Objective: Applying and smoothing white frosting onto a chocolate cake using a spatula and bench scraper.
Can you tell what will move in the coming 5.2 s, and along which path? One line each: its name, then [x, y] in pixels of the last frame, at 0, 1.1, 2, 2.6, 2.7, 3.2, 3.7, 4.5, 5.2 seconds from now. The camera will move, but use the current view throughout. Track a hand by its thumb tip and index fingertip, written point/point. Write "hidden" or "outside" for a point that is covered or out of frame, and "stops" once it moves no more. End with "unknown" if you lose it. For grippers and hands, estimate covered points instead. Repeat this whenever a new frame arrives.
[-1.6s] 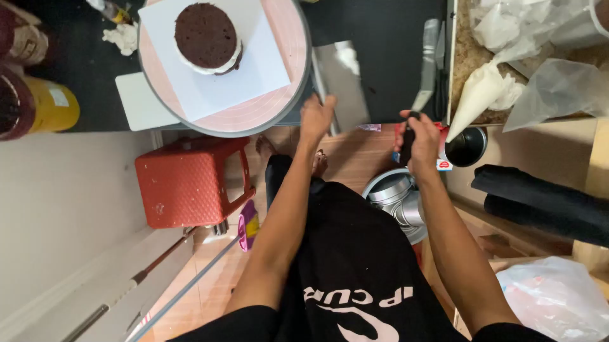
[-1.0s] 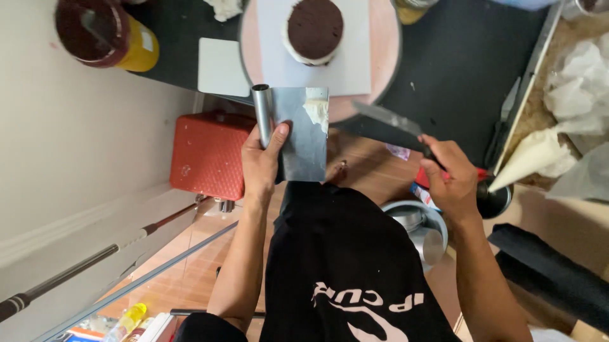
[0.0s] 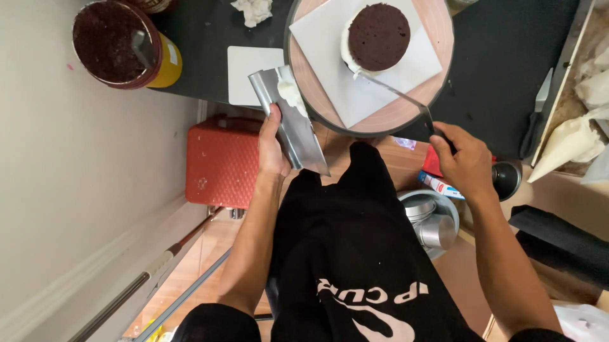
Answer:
metal bench scraper: [293, 121] [306, 125] [304, 119] [316, 126] [317, 127] [318, 128] [312, 130] [314, 130] [294, 115]
offset spatula with black handle: [421, 107] [418, 97] [443, 79] [433, 90] [436, 89] [435, 83] [429, 100] [426, 88] [435, 97]
left hand: [270, 107]/[294, 110] [285, 113]/[297, 105] [283, 110]/[292, 102] [296, 115]/[303, 107] [297, 115]/[305, 110] [301, 118]/[305, 109] [293, 116]/[304, 110] [297, 116]/[304, 112] [275, 102]/[292, 100]
right hand: [434, 137]/[435, 124] [438, 123]/[438, 112] [461, 114]/[462, 102] [450, 115]/[451, 105] [456, 115]/[456, 102] [453, 113]/[453, 99] [454, 125]/[453, 111] [444, 113]/[447, 102] [457, 125]/[456, 109]

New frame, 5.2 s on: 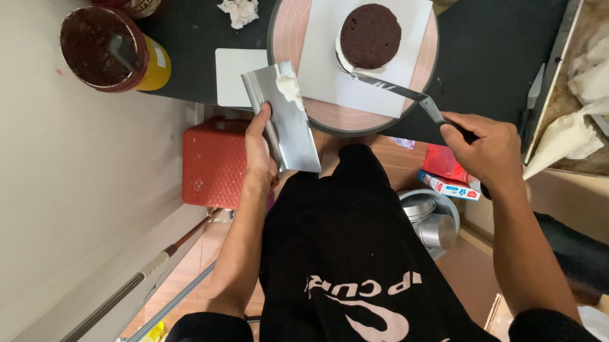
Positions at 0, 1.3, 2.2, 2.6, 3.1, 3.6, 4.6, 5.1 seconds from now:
metal bench scraper: [285, 119] [304, 129] [290, 115] [301, 126] [299, 125] [305, 130] [303, 130] [298, 125]
offset spatula with black handle: [423, 99] [428, 86] [442, 85] [430, 85] [425, 87] [437, 78] [418, 76] [422, 85]
left hand: [264, 106]/[283, 104] [284, 116]/[296, 112] [271, 108]/[281, 106] [281, 116]/[288, 111] [279, 119]/[287, 112] [284, 120]/[290, 115] [281, 122]/[288, 115] [278, 118]/[286, 113]
right hand: [446, 127]/[445, 111] [445, 115]/[448, 104] [463, 115]/[467, 105] [450, 112]/[450, 103] [450, 110]/[451, 102] [461, 104]/[463, 97] [439, 103]/[441, 94] [447, 105]/[449, 97]

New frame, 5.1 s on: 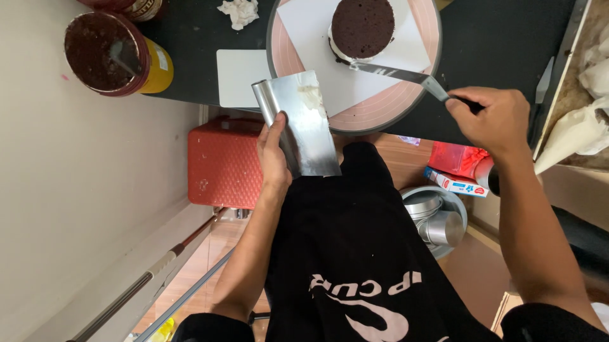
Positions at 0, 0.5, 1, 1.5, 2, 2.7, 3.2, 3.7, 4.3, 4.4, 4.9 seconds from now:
metal bench scraper: [300, 123] [295, 121] [301, 128] [297, 127] [294, 124] [304, 130] [309, 132] [310, 131] [302, 123] stops
offset spatula with black handle: [426, 81] [450, 67] [425, 75] [423, 86] [455, 76] [434, 79] [419, 85] [420, 86] [419, 88] [412, 85] [453, 78]
right hand: [452, 101]/[454, 92] [478, 93]/[480, 86] [448, 102]/[450, 90] [449, 107]/[450, 98] [481, 106]/[483, 97] [454, 104]/[454, 94] [442, 109]/[447, 101] [439, 109]/[445, 98] [440, 110]/[442, 103] [434, 107]/[436, 100] [479, 103]/[479, 93]

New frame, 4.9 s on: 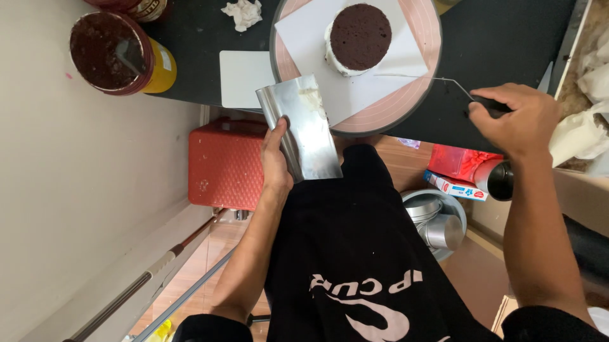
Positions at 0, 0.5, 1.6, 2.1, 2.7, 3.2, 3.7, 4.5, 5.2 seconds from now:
metal bench scraper: [303, 128] [300, 127] [309, 133] [309, 133] [309, 130] [317, 138] [310, 133] [325, 143] [318, 135]
offset spatula with black handle: [450, 81] [430, 80] [417, 95] [420, 91] [407, 100] [429, 88] [411, 98] [386, 125] [434, 90]
chocolate cake on white square board: [360, 40] [360, 40] [362, 42] [366, 41] [368, 44] [369, 44] stops
left hand: [280, 121]/[288, 114] [277, 121]/[287, 114] [289, 125]/[295, 118] [290, 126]/[296, 119] [290, 124]/[297, 118] [298, 130]/[304, 123] [288, 125]/[295, 123] [303, 124]/[318, 125] [297, 117]/[309, 134]
right hand: [477, 106]/[476, 96] [454, 104]/[455, 93] [437, 120]/[442, 107] [438, 117]/[443, 104] [424, 124]/[429, 111] [442, 119]/[448, 105] [427, 123]/[433, 108] [417, 136]/[409, 126] [448, 132]/[452, 111]

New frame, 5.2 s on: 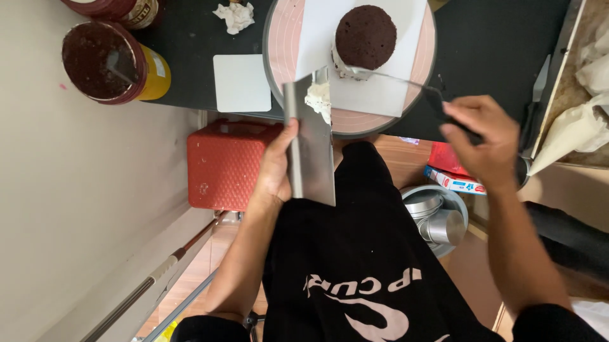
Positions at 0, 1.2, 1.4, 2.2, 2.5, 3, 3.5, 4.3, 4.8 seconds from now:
metal bench scraper: [312, 136] [281, 138] [285, 135] [293, 130] [288, 128] [289, 127] [295, 131] [283, 121] [283, 117]
offset spatula with black handle: [425, 88] [416, 102] [419, 90] [424, 73] [410, 95] [433, 77] [426, 71] [416, 81] [416, 78]
chocolate cake on white square board: [364, 41] [366, 44] [364, 39] [361, 35] [364, 37] [363, 36] [360, 35] [357, 36] [351, 34]
left hand: [291, 119]/[303, 135] [263, 122]/[299, 130] [265, 121]/[296, 128] [270, 124]/[295, 121] [265, 123]/[287, 117] [265, 122]/[290, 114] [270, 126]/[286, 120] [259, 120]/[278, 112] [259, 116]/[274, 108]
right hand: [441, 130]/[444, 109] [433, 129]/[432, 114] [437, 121]/[437, 104] [443, 109]/[442, 94] [429, 119]/[426, 104] [458, 107]/[456, 92] [445, 105]/[445, 89] [439, 105]/[438, 94] [438, 99]/[435, 89]

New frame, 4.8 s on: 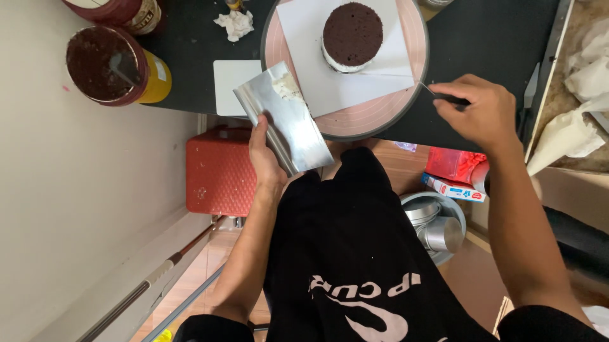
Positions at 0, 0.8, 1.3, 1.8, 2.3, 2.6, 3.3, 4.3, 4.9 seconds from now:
metal bench scraper: [284, 119] [295, 129] [298, 137] [292, 129] [289, 122] [294, 126] [296, 127] [298, 129] [306, 136]
offset spatula with black handle: [416, 81] [421, 70] [406, 75] [401, 88] [395, 91] [420, 86] [424, 86] [416, 88] [416, 91]
chocolate cake on white square board: [352, 37] [349, 34] [348, 36] [352, 41] [352, 39] [351, 40] [351, 40] [356, 46] [360, 50]
left hand: [260, 118]/[274, 109] [270, 122]/[282, 120] [274, 127]/[287, 124] [267, 122]/[282, 116] [264, 118]/[280, 112] [270, 122]/[287, 115] [272, 122]/[287, 117] [274, 124]/[287, 118] [284, 129]/[295, 125]
right hand: [438, 101]/[435, 91] [446, 97]/[444, 84] [429, 101]/[427, 89] [420, 113]/[418, 99] [416, 118]/[415, 104] [440, 117]/[439, 105] [448, 113]/[448, 104] [436, 116]/[437, 102] [438, 117]/[439, 105]

